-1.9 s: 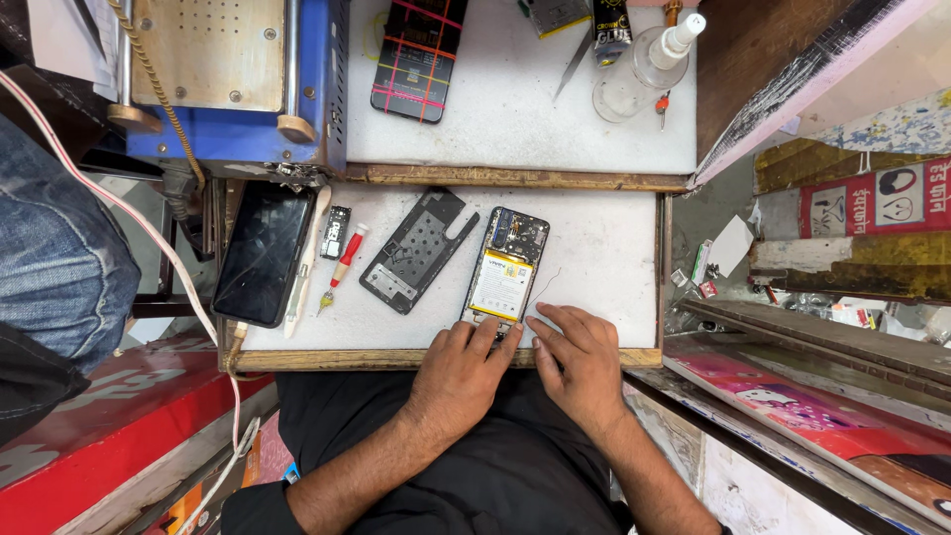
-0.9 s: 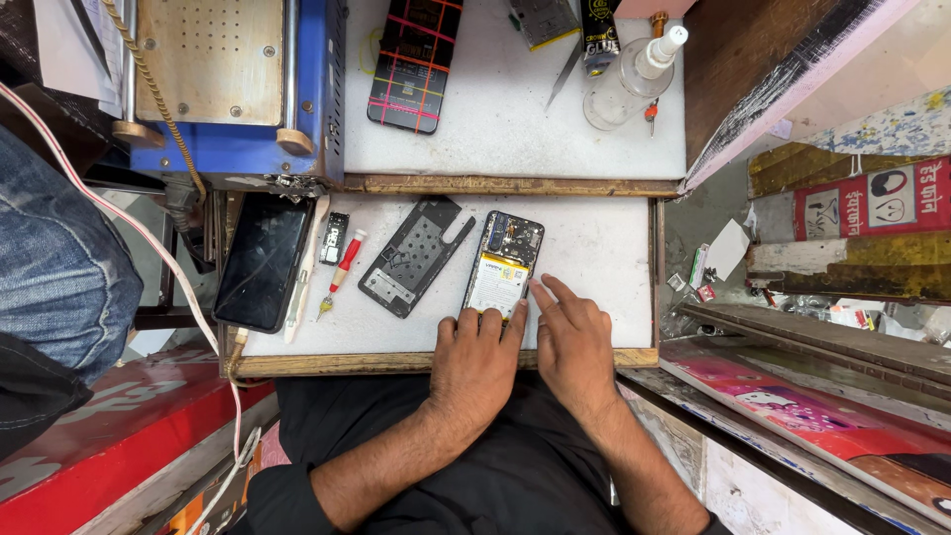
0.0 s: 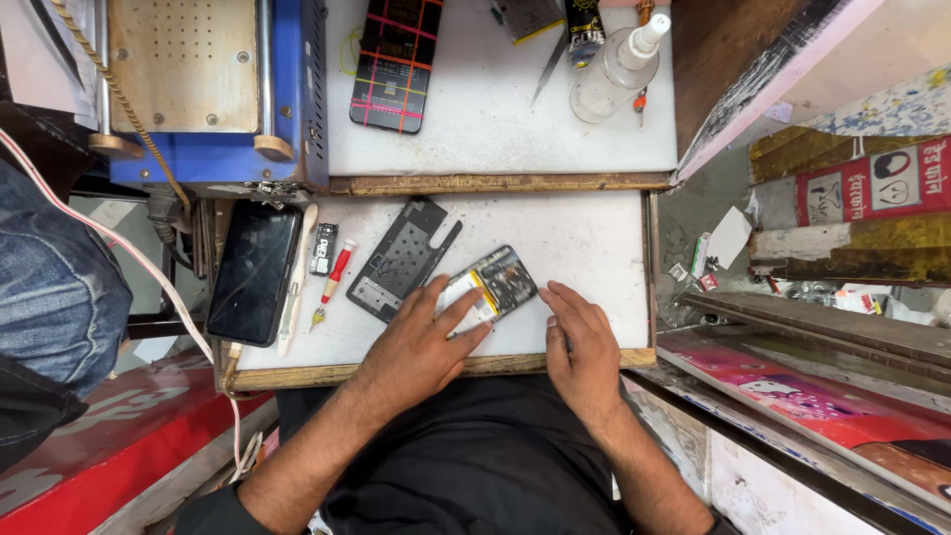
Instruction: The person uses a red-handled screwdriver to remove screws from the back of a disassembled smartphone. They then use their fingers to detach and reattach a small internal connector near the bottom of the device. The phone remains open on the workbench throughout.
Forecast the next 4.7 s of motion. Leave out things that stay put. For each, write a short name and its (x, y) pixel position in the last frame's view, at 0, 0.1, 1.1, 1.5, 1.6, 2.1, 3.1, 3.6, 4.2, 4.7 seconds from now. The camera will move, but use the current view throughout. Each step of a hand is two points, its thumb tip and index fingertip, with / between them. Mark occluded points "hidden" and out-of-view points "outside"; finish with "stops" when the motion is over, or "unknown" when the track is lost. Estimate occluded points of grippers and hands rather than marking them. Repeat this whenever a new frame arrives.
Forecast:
opened smartphone with exposed battery: (478, 294) (493, 306) (504, 298) (501, 297) (501, 298) (510, 299) (511, 290) stops
red-handled screwdriver: (334, 278) (334, 278) (334, 278) (337, 264) (338, 264) (468, 304) (524, 306) hidden hidden hidden
left hand: (467, 359)/(488, 324) (474, 371)/(500, 339) (420, 315)/(428, 296) (331, 282)/(316, 272) (337, 282)/(318, 278) (479, 316)/(442, 264) (533, 315)/(535, 285) (546, 325)/(557, 302) (549, 327)/(574, 311) (546, 325)/(573, 310)
right hand: (556, 323)/(544, 292) (561, 326)/(548, 294) (550, 328)/(545, 303) (555, 326)/(554, 292) (555, 327)/(553, 292) (557, 329)/(558, 298) (562, 328)/(560, 297) (565, 329)/(564, 299) stops

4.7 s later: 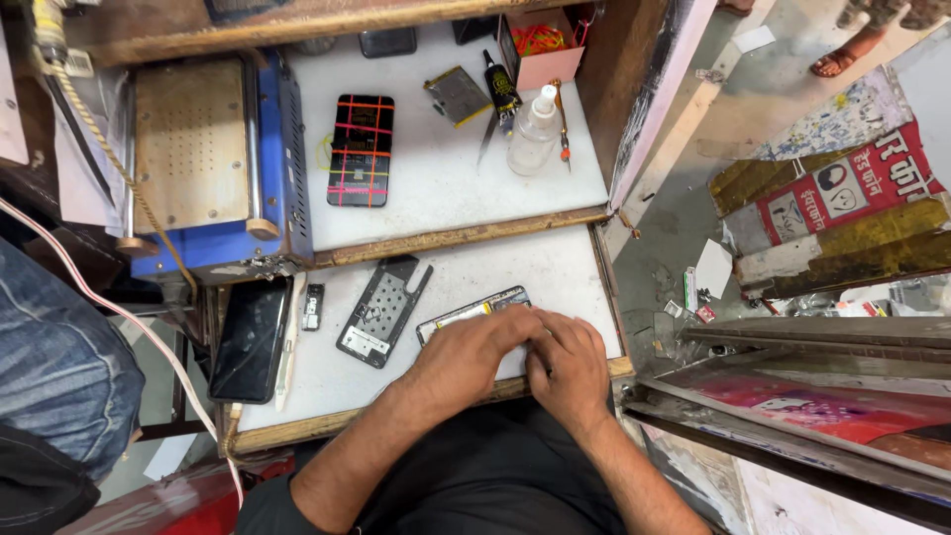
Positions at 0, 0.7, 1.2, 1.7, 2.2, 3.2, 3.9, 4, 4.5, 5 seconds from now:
red-handled screwdriver: hidden (480, 312) (469, 326) (477, 333) hidden hidden hidden hidden (310, 344) (310, 344)
left hand: (508, 346)/(528, 325) (512, 342)/(515, 315) (486, 324)/(466, 298) (493, 340)/(477, 308) (516, 350)/(531, 321) (518, 348)/(521, 319) (338, 346)/(305, 297) (336, 347)/(303, 303) (484, 371)/(483, 349) (483, 368)/(483, 349)
right hand: (536, 351)/(528, 325) (547, 344)/(542, 310) (541, 346)/(535, 319) (543, 345)/(534, 319) (542, 345)/(532, 321) (540, 350)/(531, 330) (520, 351)/(519, 322) (517, 349)/(516, 322) (514, 353)/(511, 325) (519, 353)/(502, 334)

